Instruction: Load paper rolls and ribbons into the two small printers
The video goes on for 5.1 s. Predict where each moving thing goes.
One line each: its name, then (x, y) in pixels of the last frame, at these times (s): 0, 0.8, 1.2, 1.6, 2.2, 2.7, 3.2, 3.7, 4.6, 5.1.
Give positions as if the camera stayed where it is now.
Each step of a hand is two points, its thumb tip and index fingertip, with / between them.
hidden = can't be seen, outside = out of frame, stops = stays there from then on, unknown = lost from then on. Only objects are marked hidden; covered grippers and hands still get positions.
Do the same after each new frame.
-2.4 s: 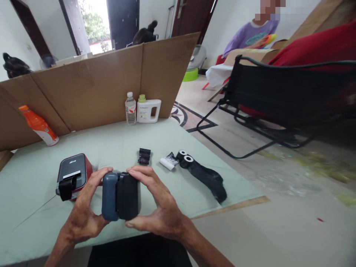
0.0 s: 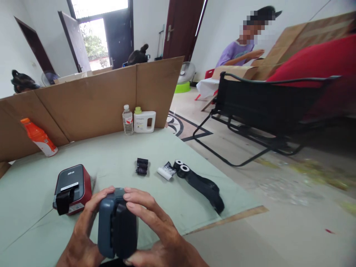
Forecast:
small blue and black printer: (117, 224) (120, 232) (120, 229) (120, 225) (117, 223) (117, 222) (120, 220) (120, 217) (119, 211) (118, 211)
left hand: (116, 241)/(105, 195) (118, 249)/(107, 198) (121, 253)/(106, 197) (122, 260)/(105, 195) (120, 265)/(108, 194) (119, 260)/(107, 193) (119, 251)/(109, 192) (117, 237)/(113, 194) (120, 235)/(114, 193) (119, 231)/(113, 192)
right hand: (123, 253)/(127, 207) (126, 265)/(129, 205) (124, 264)/(127, 199) (123, 258)/(127, 193) (117, 250)/(122, 193) (120, 243)/(123, 194) (121, 239)/(123, 193) (120, 239)/(121, 196) (120, 231)/(122, 192) (119, 232)/(121, 191)

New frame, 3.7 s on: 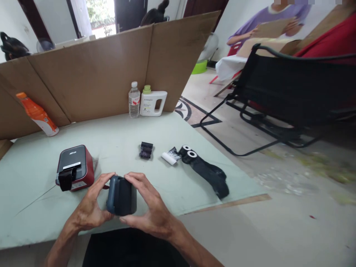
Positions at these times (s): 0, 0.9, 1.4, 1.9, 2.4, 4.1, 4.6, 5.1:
small blue and black printer: (121, 196) (120, 191) (120, 191) (120, 191) (120, 191) (113, 188) (120, 192) (120, 193)
right hand: (121, 216)/(124, 177) (120, 208)/(125, 173) (120, 209)/(124, 172) (121, 208)/(124, 173) (121, 208)/(124, 173) (110, 213)/(118, 171) (120, 207)/(125, 176) (124, 205)/(126, 176)

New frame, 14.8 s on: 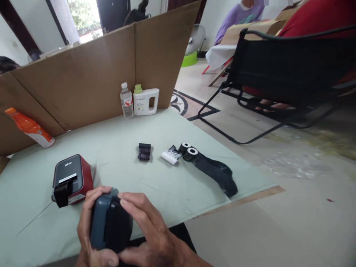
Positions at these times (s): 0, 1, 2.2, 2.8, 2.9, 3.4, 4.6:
small blue and black printer: (111, 222) (115, 216) (117, 213) (116, 213) (116, 213) (115, 213) (117, 211)
left hand: (115, 264)/(103, 193) outside/(104, 187) outside/(109, 186) outside/(110, 186) outside/(109, 186) outside/(107, 186) (129, 259)/(109, 185)
right hand: (114, 243)/(120, 202) (119, 232)/(125, 197) (120, 230)/(123, 192) (119, 231)/(123, 191) (118, 231)/(123, 191) (118, 232)/(121, 192) (120, 228)/(125, 190)

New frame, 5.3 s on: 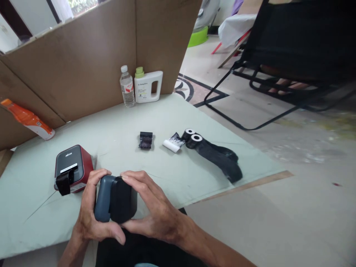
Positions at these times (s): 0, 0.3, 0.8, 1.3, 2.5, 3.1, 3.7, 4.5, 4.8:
small blue and black printer: (116, 199) (114, 200) (113, 204) (112, 204) (121, 181) (124, 173) (124, 177) stops
left hand: (126, 248)/(107, 173) (120, 254)/(109, 174) (115, 266)/(108, 178) outside/(107, 177) (112, 202)/(115, 161) (117, 183)/(120, 154) (124, 197)/(122, 157) unknown
right hand: (121, 215)/(121, 179) (118, 217)/(122, 179) (120, 220)/(123, 184) (120, 217)/(122, 185) (125, 200)/(126, 163) (127, 186)/(126, 155) (127, 189)/(128, 159) stops

